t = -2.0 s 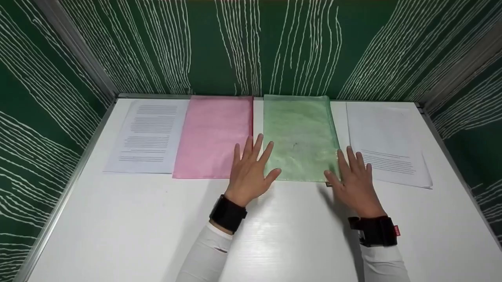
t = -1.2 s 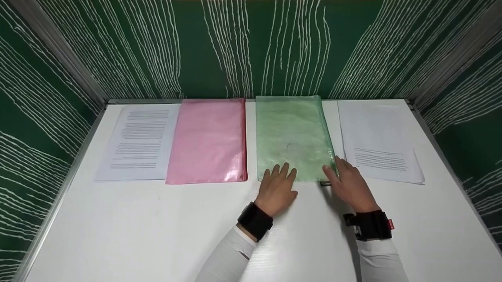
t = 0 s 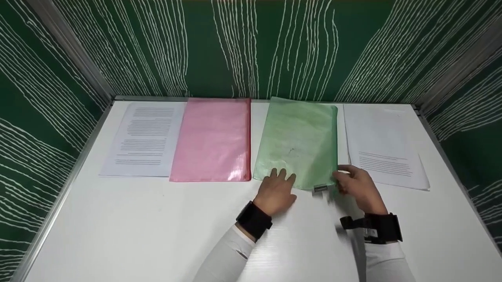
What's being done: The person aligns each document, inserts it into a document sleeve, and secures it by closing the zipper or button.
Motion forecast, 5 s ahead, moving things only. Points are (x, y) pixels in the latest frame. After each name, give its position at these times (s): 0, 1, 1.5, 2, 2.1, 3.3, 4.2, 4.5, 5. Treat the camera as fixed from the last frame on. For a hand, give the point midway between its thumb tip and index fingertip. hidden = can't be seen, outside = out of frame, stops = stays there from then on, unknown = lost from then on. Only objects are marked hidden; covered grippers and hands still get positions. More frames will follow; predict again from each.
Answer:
green zippered document sleeve: (298, 144) (299, 146) (285, 148) (278, 151) (279, 151) (277, 161) stops
left hand: (303, 185) (312, 167) (286, 164) (292, 171) (295, 173) (295, 184) (292, 182) (290, 176) (286, 175)
right hand: (343, 169) (346, 161) (323, 174) (304, 181) (304, 181) (301, 192) (301, 187) (301, 183) (302, 182)

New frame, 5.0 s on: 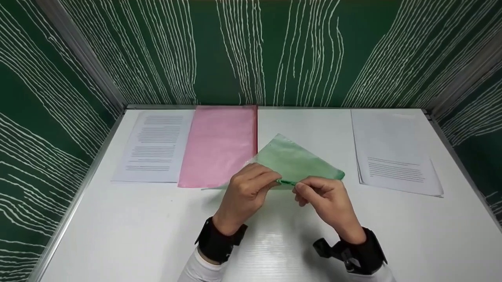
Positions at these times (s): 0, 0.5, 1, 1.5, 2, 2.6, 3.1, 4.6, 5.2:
left hand: (291, 181) (289, 179) (288, 178) (285, 175) (281, 172) (277, 170) (275, 167) (267, 162) (265, 163)
right hand: (307, 188) (308, 187) (308, 187) (310, 186) (311, 183) (312, 184) (314, 180) (318, 177) (320, 177)

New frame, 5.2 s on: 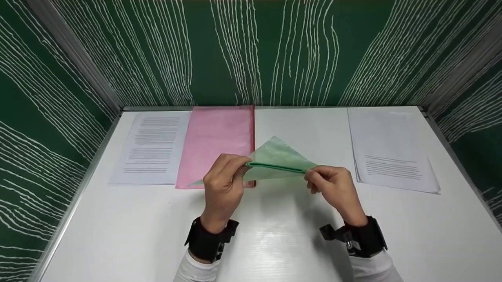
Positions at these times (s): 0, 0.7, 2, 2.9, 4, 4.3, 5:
left hand: (261, 162) (258, 161) (254, 159) (249, 158) (248, 158) (246, 158) (243, 156)
right hand: (317, 175) (321, 173) (327, 171) (330, 170) (334, 167) stops

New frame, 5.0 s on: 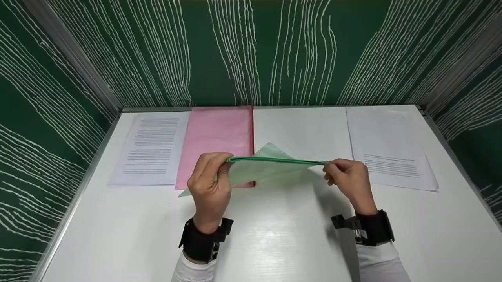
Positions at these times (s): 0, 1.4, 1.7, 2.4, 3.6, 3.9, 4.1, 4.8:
left hand: (242, 156) (239, 155) (238, 155) (236, 156) (242, 156) (243, 157) (244, 157) (261, 163)
right hand: (335, 165) (339, 165) (340, 166) (343, 166) (343, 167) (342, 169) (342, 170) (318, 170)

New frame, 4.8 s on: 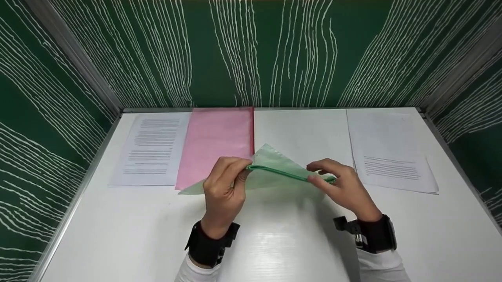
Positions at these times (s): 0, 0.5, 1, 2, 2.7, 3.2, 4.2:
green zippered document sleeve: (271, 170) (274, 170) (281, 167) (302, 157) (304, 150) (305, 140) (299, 145)
left hand: (262, 164) (273, 169) (274, 166) (255, 154) (266, 159) (266, 163) (261, 160)
right hand: (319, 172) (306, 180) (323, 171) (354, 160) (352, 156) (353, 154) (343, 172)

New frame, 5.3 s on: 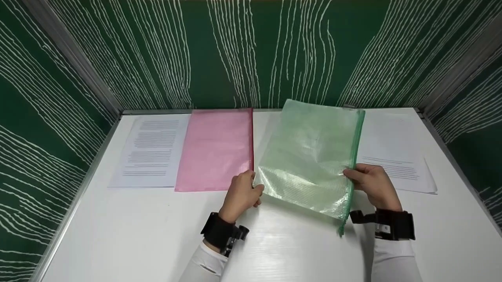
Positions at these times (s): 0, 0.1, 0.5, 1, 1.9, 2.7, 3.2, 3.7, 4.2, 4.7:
green zippered document sleeve: (310, 157) (310, 160) (306, 164) (302, 157) stops
white printed paper stack: (387, 150) (387, 150) (387, 150) (387, 150) (387, 150) (387, 150) (387, 150) (387, 150) (385, 153) (386, 161)
left hand: (269, 184) (269, 182) (276, 183) (279, 181) (282, 191) (324, 197) (367, 183) (373, 173) (371, 170) (374, 178)
right hand: (352, 169) (351, 170) (349, 168) (348, 162) (350, 167) (377, 164) (400, 169) (397, 175) (404, 177) (405, 185)

